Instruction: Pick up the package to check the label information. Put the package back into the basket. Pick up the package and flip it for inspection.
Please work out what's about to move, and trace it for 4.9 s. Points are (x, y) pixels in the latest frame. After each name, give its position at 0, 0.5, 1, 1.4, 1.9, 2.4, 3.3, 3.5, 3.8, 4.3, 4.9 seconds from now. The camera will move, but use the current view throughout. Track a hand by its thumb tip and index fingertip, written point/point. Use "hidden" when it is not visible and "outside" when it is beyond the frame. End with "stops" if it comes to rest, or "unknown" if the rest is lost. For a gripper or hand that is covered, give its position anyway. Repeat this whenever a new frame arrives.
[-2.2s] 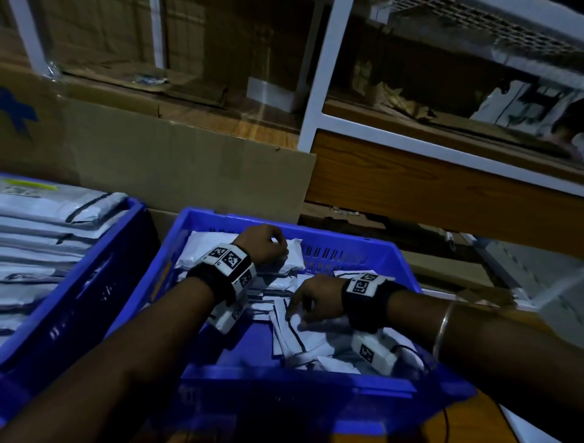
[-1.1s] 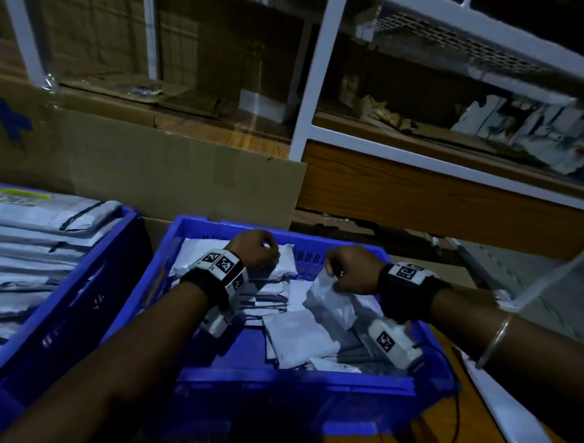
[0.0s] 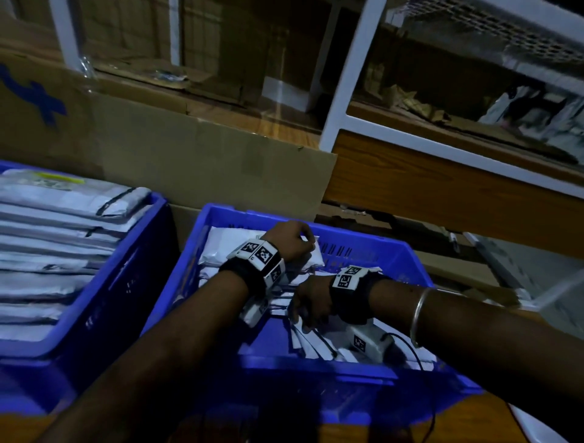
white mailer package with barcode label: (319, 340) (313, 331) (384, 274) (397, 268) (407, 257) (390, 225) (362, 217) (359, 228) (355, 238) (324, 231) (299, 235)
left hand: (312, 243)/(312, 242) (310, 246)/(315, 247) (339, 270)/(346, 246) (365, 278)/(367, 244) (386, 231)/(390, 229) (362, 190)/(363, 195) (344, 205)/(333, 197) (340, 174)/(334, 168) (324, 176)/(321, 180) (271, 171)/(269, 174) (231, 208)/(219, 198)
right hand: (303, 330)/(294, 319) (319, 315)/(318, 303) (376, 249)/(351, 230) (413, 230)/(380, 208) (429, 229)/(416, 195) (390, 219)/(399, 183) (360, 218)/(355, 200) (352, 223)/(344, 207) (349, 229)/(334, 218) (340, 231)/(336, 235) (332, 224)/(330, 225)

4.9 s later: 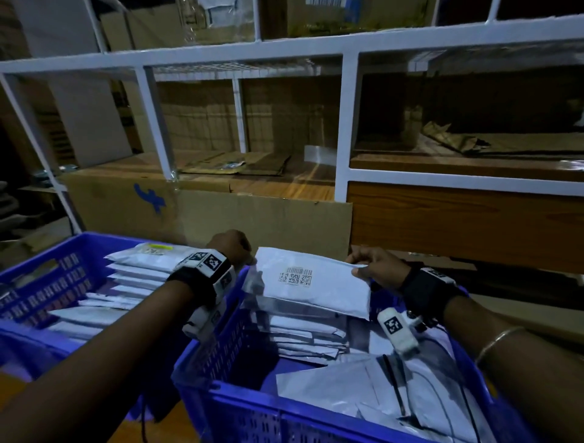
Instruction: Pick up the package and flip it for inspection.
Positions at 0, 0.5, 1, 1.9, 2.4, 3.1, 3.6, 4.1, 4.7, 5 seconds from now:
white mailer package with barcode label: (310, 281) (304, 288) (307, 289) (302, 292) (294, 292) (261, 289) stops
white mailer package with barcode label: (342, 387) (342, 387) (342, 387) (342, 387) (342, 387) (327, 393) (333, 346) (358, 301) (332, 302) (327, 293)
left hand: (256, 261)/(249, 252) (272, 277)/(275, 275) (283, 284)/(279, 282) (289, 285)/(279, 287) (289, 277)/(279, 281) (265, 292)/(258, 296) (276, 270)/(272, 273) (318, 253)/(302, 275) (300, 276)/(293, 257) (289, 265)/(290, 254)
right hand: (354, 270)/(352, 271) (329, 273)/(330, 272) (322, 306)/(320, 284) (318, 312)/(309, 285) (318, 320)/(318, 313) (315, 396)/(303, 371) (322, 327)/(327, 319) (350, 284)/(352, 284) (342, 306)/(340, 278) (358, 288)/(356, 269)

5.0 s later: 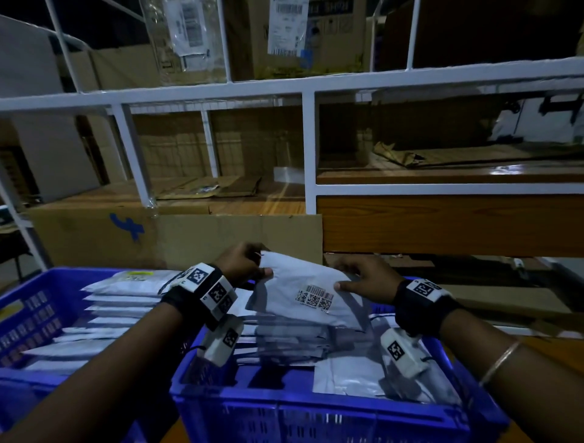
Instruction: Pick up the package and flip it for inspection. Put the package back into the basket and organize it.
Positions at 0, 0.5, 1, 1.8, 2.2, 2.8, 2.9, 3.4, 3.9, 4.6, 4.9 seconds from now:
white mailer package with barcode label: (308, 292) (303, 291) (284, 294) (264, 370) (267, 386) (264, 392) (267, 393) (278, 391) stops
left hand: (273, 271)/(273, 262) (257, 262)/(249, 261) (241, 263)/(231, 262) (218, 275)/(217, 278) (224, 276)/(221, 280) (226, 277)/(219, 285) (227, 278)/(221, 286) (245, 281)/(237, 289) (269, 280)/(261, 288) (290, 280)/(281, 288) (294, 280)/(284, 288)
right hand: (334, 285)/(331, 270) (333, 278)/(334, 271) (309, 281)/(313, 280) (271, 344)/(261, 340) (269, 373)/(259, 366) (279, 390)/(267, 376) (297, 384)/(283, 374) (319, 357)/(308, 370) (345, 370)/(327, 377) (352, 366)/(335, 357) (353, 359)/(337, 343)

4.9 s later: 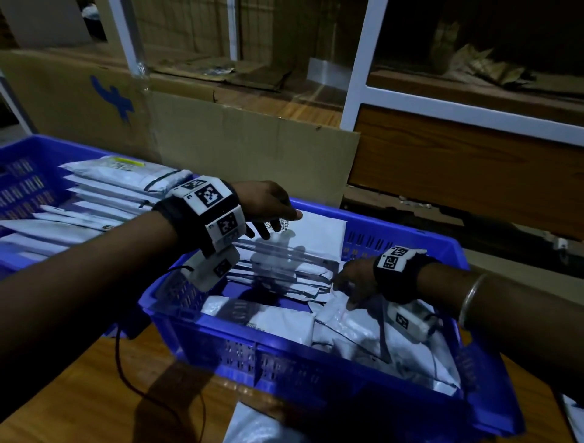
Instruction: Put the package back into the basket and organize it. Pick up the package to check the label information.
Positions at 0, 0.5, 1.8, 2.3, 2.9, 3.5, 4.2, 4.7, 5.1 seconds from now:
white mailer package with black stripe and barcode: (420, 345) (412, 335) (396, 279) (398, 223) (379, 197) (367, 199) (376, 211) (374, 215) (378, 220)
left hand: (305, 211)/(290, 217) (317, 218)/(303, 224) (367, 219)/(351, 229) (371, 195)/(359, 198) (347, 166)/(345, 164) (333, 182)/(339, 173) (330, 208)/(338, 180) (338, 191)/(333, 170) (325, 182)/(327, 182)
right hand: (349, 305)/(335, 284) (371, 287)/(353, 284) (401, 264)/(398, 253) (400, 205)/(403, 210) (392, 216)/(400, 203) (387, 226)/(389, 210) (418, 210)/(438, 193) stops

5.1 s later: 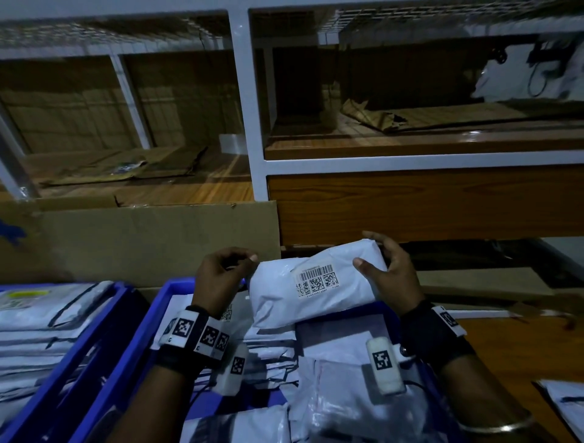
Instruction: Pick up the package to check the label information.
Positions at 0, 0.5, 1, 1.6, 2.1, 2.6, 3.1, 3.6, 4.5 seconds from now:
white mailer package with black stripe and barcode: (316, 283) (312, 293) (307, 300) (306, 301) (304, 297) (288, 299) (233, 330) (236, 385) (235, 421)
left hand: (254, 258)/(256, 258) (289, 283)/(280, 273) (284, 284)/(278, 284) (285, 283)/(281, 284) (284, 279)/(277, 275) (269, 276)/(262, 271) (201, 304)/(192, 299) (136, 311)/(129, 319) (127, 313)/(113, 330)
right hand: (355, 259)/(363, 234) (350, 264)/(355, 237) (328, 275)/(343, 253) (328, 296)/(339, 247) (329, 299)/(337, 250) (303, 301)/(311, 267) (219, 329)/(226, 317) (221, 382)/(221, 372) (225, 432)/(207, 409)

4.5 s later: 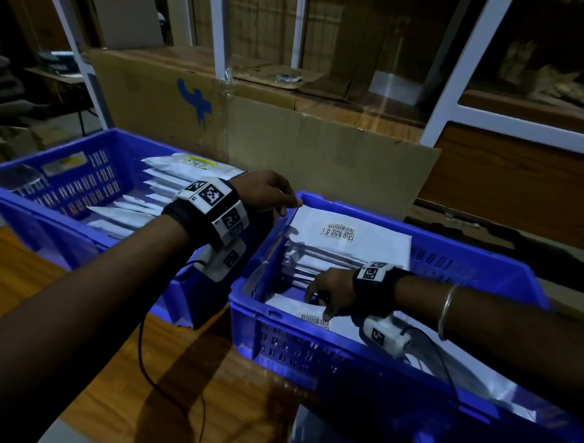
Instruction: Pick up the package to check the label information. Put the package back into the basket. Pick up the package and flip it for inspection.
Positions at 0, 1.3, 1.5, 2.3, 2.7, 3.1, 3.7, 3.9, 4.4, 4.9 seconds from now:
white mailer package with yellow-striped label: (447, 365) (447, 365) (444, 350) (461, 331) (483, 291) (469, 266) (477, 274) (474, 276) (447, 272) (425, 244)
left hand: (300, 197)/(289, 205) (420, 244)/(405, 247) (419, 244)/(404, 248) (421, 251)/(404, 256) (441, 209)/(421, 249) (464, 247)/(455, 250) (432, 258)/(441, 224) (429, 258)/(433, 235) (416, 215)/(408, 228) (375, 192)/(374, 205)
right hand: (325, 320)/(309, 300) (431, 333)/(420, 323) (427, 333)/(425, 315) (450, 310)/(442, 291) (479, 271)/(474, 260) (486, 274)/(472, 256) (482, 271)/(483, 238) (482, 268)/(482, 254) (458, 259)/(453, 249) (484, 231)/(482, 233)

